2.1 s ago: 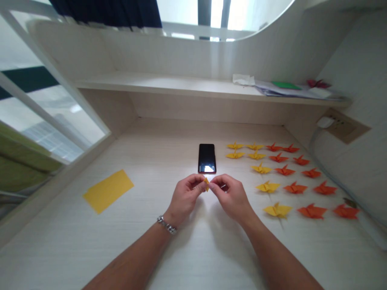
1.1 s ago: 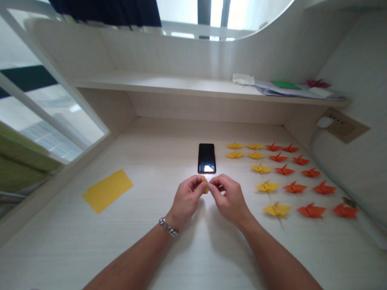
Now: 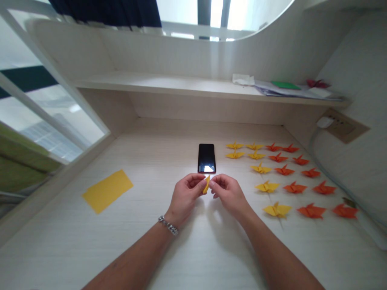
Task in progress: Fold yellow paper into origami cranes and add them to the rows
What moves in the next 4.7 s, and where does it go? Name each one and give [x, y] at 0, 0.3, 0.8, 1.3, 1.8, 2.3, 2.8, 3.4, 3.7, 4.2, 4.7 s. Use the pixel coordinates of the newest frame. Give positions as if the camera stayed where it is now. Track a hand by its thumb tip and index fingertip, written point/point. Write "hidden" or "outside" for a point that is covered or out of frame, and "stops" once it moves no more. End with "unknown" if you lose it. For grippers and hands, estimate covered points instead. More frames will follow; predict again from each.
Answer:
left hand: [209, 182]/[206, 179] [210, 183]/[207, 184] [211, 184]/[210, 187] [206, 179]/[205, 182] [207, 184]/[201, 180] [207, 185]/[204, 182] [208, 185]/[206, 194] [206, 181]/[207, 189] [208, 182]/[207, 192] [209, 182]/[208, 191] [205, 182]/[207, 189]
right hand: [210, 182]/[210, 185] [212, 182]/[211, 185] [212, 182]/[209, 186] [215, 179]/[212, 181] [215, 187]/[212, 178] [212, 184]/[211, 186] [211, 187]/[213, 194] [216, 182]/[216, 187] stops

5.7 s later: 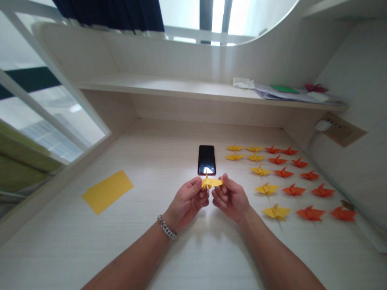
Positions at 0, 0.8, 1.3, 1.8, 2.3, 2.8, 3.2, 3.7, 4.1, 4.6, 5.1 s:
yellow origami crane: [209, 183] [212, 181] [212, 181] [213, 181] [213, 181] [212, 180] [212, 180] [212, 180] [208, 175] stops
right hand: [224, 173]/[225, 192] [219, 175]/[219, 182] [220, 175]/[221, 183] [221, 174]/[222, 181] [221, 175]/[222, 182] [220, 175]/[221, 182] [224, 170]/[220, 183] [224, 168]/[221, 182] [214, 181]/[218, 179] [216, 183]/[213, 183] [218, 181]/[215, 179]

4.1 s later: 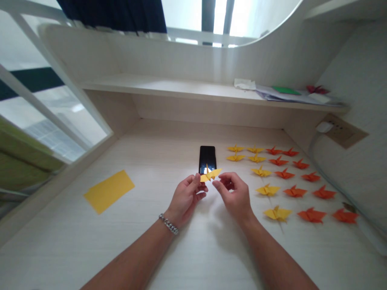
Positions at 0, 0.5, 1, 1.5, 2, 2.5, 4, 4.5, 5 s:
yellow origami crane: [210, 176] [211, 177] [213, 176] [234, 164] [236, 166] [236, 166] [238, 170] stops
yellow paper sheet: [110, 190] [110, 190] [110, 190] [110, 190] [110, 190] [110, 190] [116, 185] [117, 188] [142, 199]
yellow paper sheet: [108, 192] [108, 192] [108, 192] [108, 192] [108, 192] [108, 192] [111, 187] [111, 190] [134, 203]
left hand: [200, 176]/[204, 181] [201, 177]/[206, 182] [204, 179]/[203, 187] [213, 186]/[208, 194] [215, 189]/[209, 196] [215, 188]/[209, 196] [107, 198]/[105, 194] [99, 200]/[104, 194] [112, 221]/[116, 209]
right hand: [215, 181]/[219, 179] [217, 183]/[214, 183] [219, 181]/[216, 180] [237, 168]/[234, 168] [240, 170]/[236, 170] [240, 172]/[237, 171] [231, 209]/[228, 208] [231, 209]/[229, 207] [135, 194]/[142, 194]

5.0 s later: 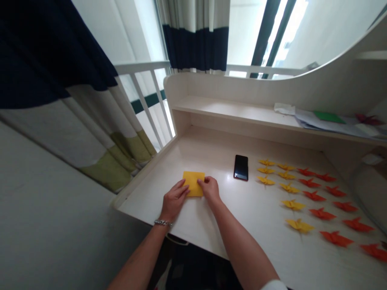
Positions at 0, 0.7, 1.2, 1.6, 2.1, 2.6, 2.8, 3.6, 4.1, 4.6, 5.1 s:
yellow paper sheet: [194, 184] [217, 189] [236, 198] [239, 198] [240, 198] [238, 192] [240, 189] [239, 193] [241, 193] stops
yellow paper sheet: [193, 184] [179, 184] stops
left hand: [188, 191]/[188, 185] [173, 180]/[171, 175] [178, 180]/[175, 177] [231, 197]/[228, 186] [235, 196]/[235, 189] [236, 189]/[234, 181] [236, 190]/[236, 182] [235, 191]/[236, 187] [239, 189]/[238, 184] [237, 185]/[236, 182] [237, 186]/[237, 183]
right hand: [198, 179]/[199, 180] [226, 183]/[225, 186] [247, 194]/[251, 194] [247, 203]/[249, 199] [248, 202]/[252, 197] [250, 207]/[246, 199] [248, 196]/[247, 195] [247, 200]/[248, 199] [248, 196]/[248, 190] [248, 189]/[245, 185] [250, 190]/[247, 186]

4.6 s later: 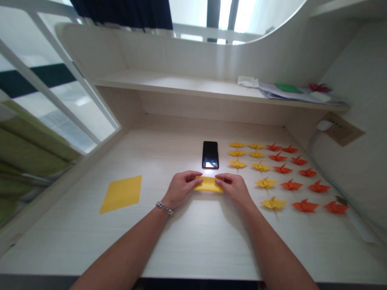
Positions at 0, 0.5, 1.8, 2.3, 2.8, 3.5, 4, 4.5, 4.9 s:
yellow paper sheet: [208, 184] [210, 185] [211, 186] [210, 186] [210, 186] [208, 195] [208, 196] [207, 200] [208, 201]
left hand: [202, 180]/[203, 176] [204, 180]/[204, 176] [204, 182]/[204, 176] [204, 181]/[205, 177] [204, 181]/[205, 179] [209, 187]/[210, 189] [211, 186]/[212, 188] stops

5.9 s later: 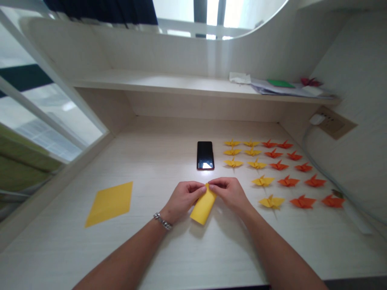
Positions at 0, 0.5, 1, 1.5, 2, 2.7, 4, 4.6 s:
yellow paper sheet: [204, 205] [204, 206] [204, 203] [206, 202] [204, 197] [203, 191] [211, 183] [208, 178]
left hand: [208, 190]/[211, 190] [209, 191]/[211, 190] [206, 187]/[207, 189] [206, 186]/[206, 188] [203, 182]/[203, 184] [201, 180]/[201, 179] [208, 187]/[209, 189] [205, 183]/[204, 184]
right hand: [211, 187]/[207, 184] [211, 188]/[207, 186] [211, 187]/[212, 183] [211, 183]/[216, 179] [211, 178]/[210, 181] [204, 186]/[206, 189] [212, 179]/[212, 182] [210, 180]/[210, 186]

